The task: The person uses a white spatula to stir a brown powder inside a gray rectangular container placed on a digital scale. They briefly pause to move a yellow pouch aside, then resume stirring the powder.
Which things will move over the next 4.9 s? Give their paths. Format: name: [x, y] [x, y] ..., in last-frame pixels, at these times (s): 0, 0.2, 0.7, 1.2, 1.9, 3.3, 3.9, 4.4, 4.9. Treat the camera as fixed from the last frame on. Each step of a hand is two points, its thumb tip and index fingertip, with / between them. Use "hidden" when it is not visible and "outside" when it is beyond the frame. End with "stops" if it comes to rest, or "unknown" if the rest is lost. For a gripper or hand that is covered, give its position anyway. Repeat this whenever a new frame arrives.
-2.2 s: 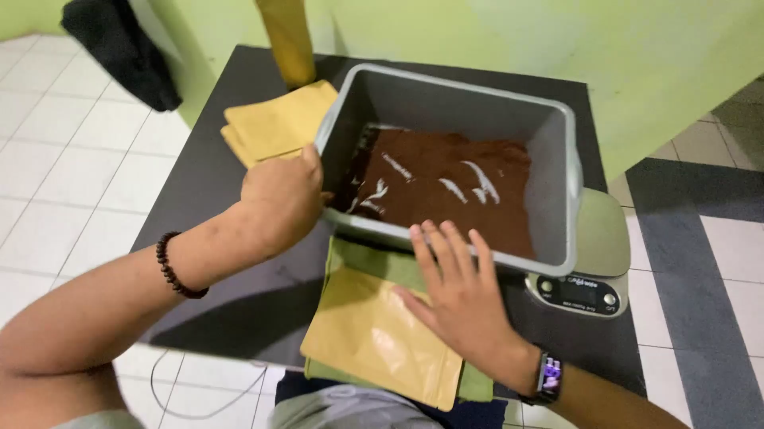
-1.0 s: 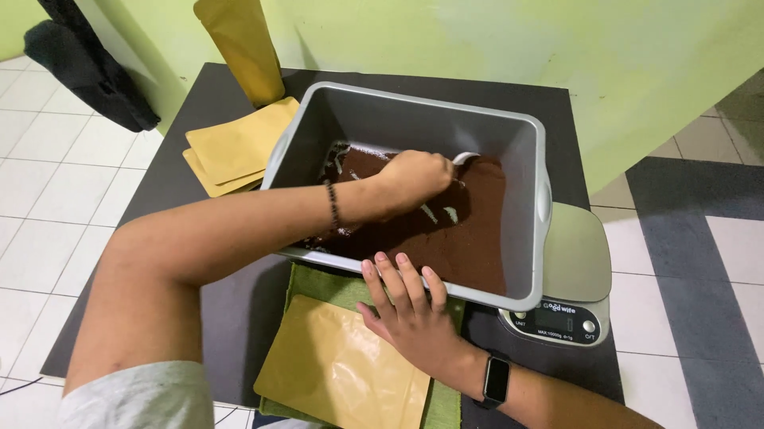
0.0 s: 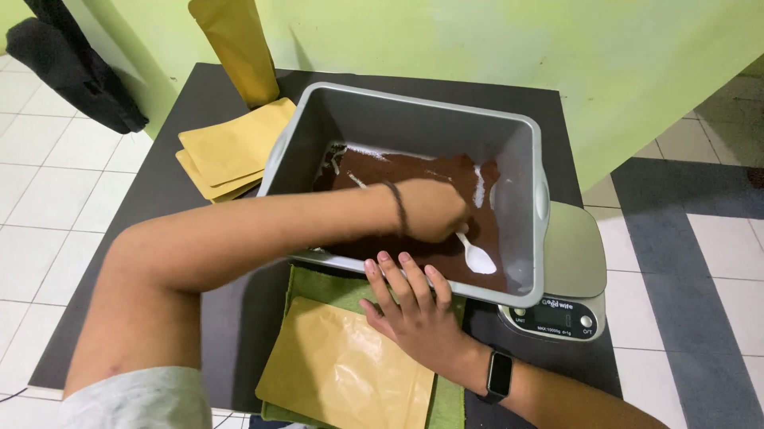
white plastic spoon: [473, 251] [477, 222] [471, 225] [476, 210] [472, 193] [447, 170] [474, 186] [478, 177] [482, 174]
left hand: [464, 231]/[450, 231] [460, 206]/[455, 205] [460, 204]/[455, 207] [469, 195]/[462, 193] [463, 178]/[459, 178] [440, 153]/[437, 147] [467, 167]/[463, 173] [464, 161]/[465, 169] [471, 154]/[469, 162]

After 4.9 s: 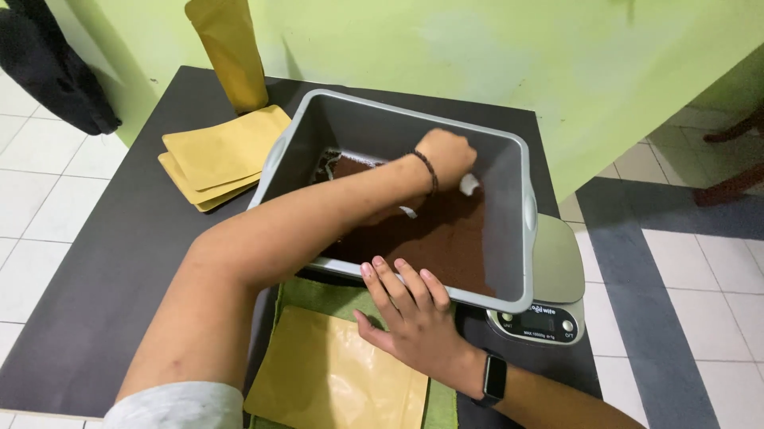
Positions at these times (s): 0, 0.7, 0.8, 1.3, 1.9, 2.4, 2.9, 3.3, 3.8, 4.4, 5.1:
white plastic spoon: [468, 182] [463, 215] [468, 230] [464, 257] [462, 243] [463, 231] [461, 227] [461, 220] [464, 210] [466, 193] [461, 184]
left hand: [458, 163]/[455, 171] [471, 199]/[466, 189] [478, 209]/[471, 194] [474, 245]/[470, 232] [472, 229]/[460, 221] [466, 213]/[456, 206] [463, 209]/[458, 209] [459, 202]/[451, 203] [463, 192]/[454, 192] [449, 176]/[443, 185] [453, 167]/[443, 174]
right hand: [354, 309]/[366, 268] [483, 131]/[498, 121] [480, 136]/[500, 123] [483, 141]/[505, 123] [484, 135]/[500, 125] [535, 107]/[542, 102] [357, 306]/[380, 276] [354, 311]/[382, 277] [357, 303]/[383, 274] [362, 299]/[382, 262] [363, 304]/[382, 265]

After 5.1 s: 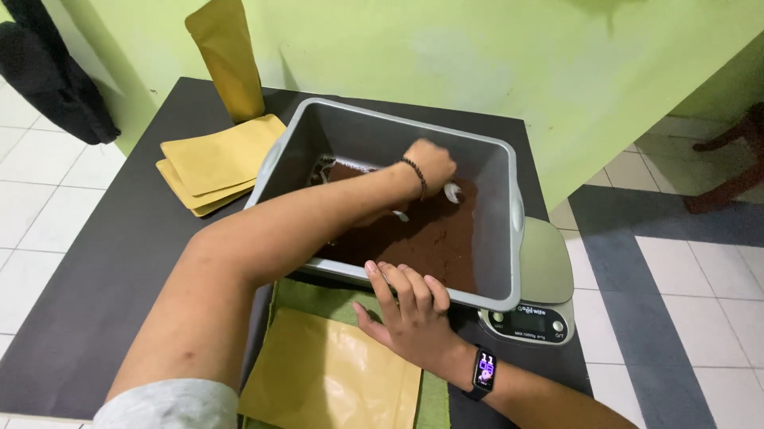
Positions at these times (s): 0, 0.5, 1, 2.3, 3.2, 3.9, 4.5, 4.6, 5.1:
white plastic spoon: [451, 191] [454, 188] [451, 197] [457, 228] [454, 203] [464, 236] [455, 233] [464, 222] [456, 217]
left hand: [443, 175]/[434, 181] [448, 165]/[441, 179] [451, 180]/[443, 179] [460, 211]/[447, 212] [444, 193]/[447, 197] [467, 222]/[462, 228] [464, 223]/[446, 213] [462, 202]/[462, 211] [449, 193]/[443, 198]
right hand: [354, 305]/[371, 265] [355, 299]/[370, 267] [354, 298]/[371, 264] [360, 301]/[377, 265] [361, 298]/[376, 264] [365, 295]/[374, 263] [363, 291]/[375, 260] [363, 295]/[375, 264] [362, 298]/[373, 267]

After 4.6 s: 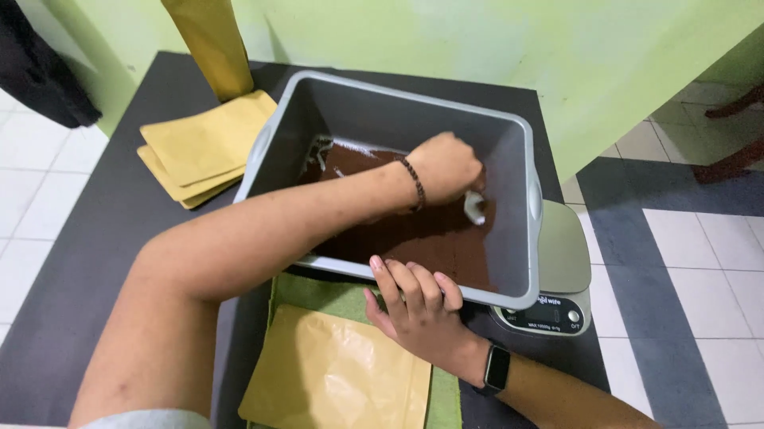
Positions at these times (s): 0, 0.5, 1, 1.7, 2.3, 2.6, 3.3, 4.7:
white plastic spoon: [473, 205] [464, 199] [463, 187] [447, 179] [455, 227] [471, 224] [471, 207] [472, 271]
gray rectangular plastic container: [394, 187] [392, 191] [394, 187] [397, 186] [394, 186] [393, 187] [391, 190] [398, 203]
left hand: [472, 184]/[470, 194] [457, 174]/[450, 179] [452, 172]/[444, 177] [458, 185]/[430, 168] [470, 229]/[455, 202] [483, 209]/[463, 207] [467, 185]/[458, 192] [502, 268]/[533, 231]
right hand: [366, 292]/[378, 260] [366, 295]/[376, 263] [365, 291]/[377, 260] [367, 287]/[378, 258] [370, 286]/[380, 256] [370, 289]/[379, 260] [366, 292]/[374, 264] [409, 403]/[431, 345]

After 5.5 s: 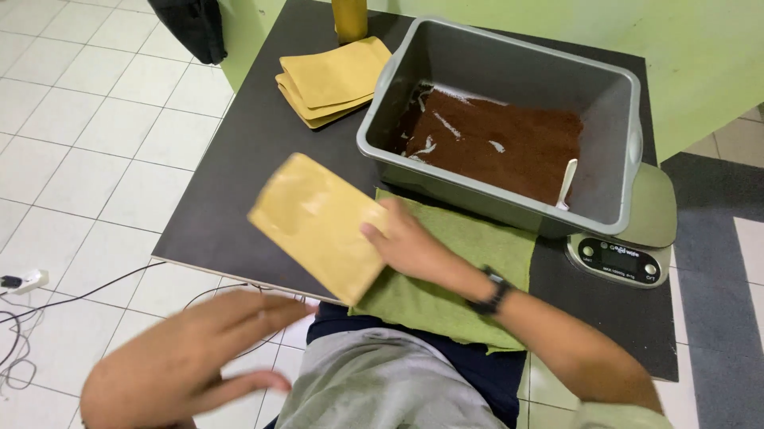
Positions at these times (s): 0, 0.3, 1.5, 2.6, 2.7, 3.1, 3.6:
flat yellow pouch: [322, 226] [286, 209] stops
left hand: [287, 390]/[315, 314] [379, 357]/[390, 318] [478, 347]/[443, 330] [400, 319]/[415, 264] [440, 349]/[454, 275] [399, 295]/[432, 249] [288, 339]/[256, 345]
right hand: [364, 224]/[371, 213] [359, 225]/[362, 192] [474, 284]/[481, 246] [473, 282]/[480, 244] [473, 285]/[480, 246] [472, 285]/[479, 246] [514, 383]/[513, 358]

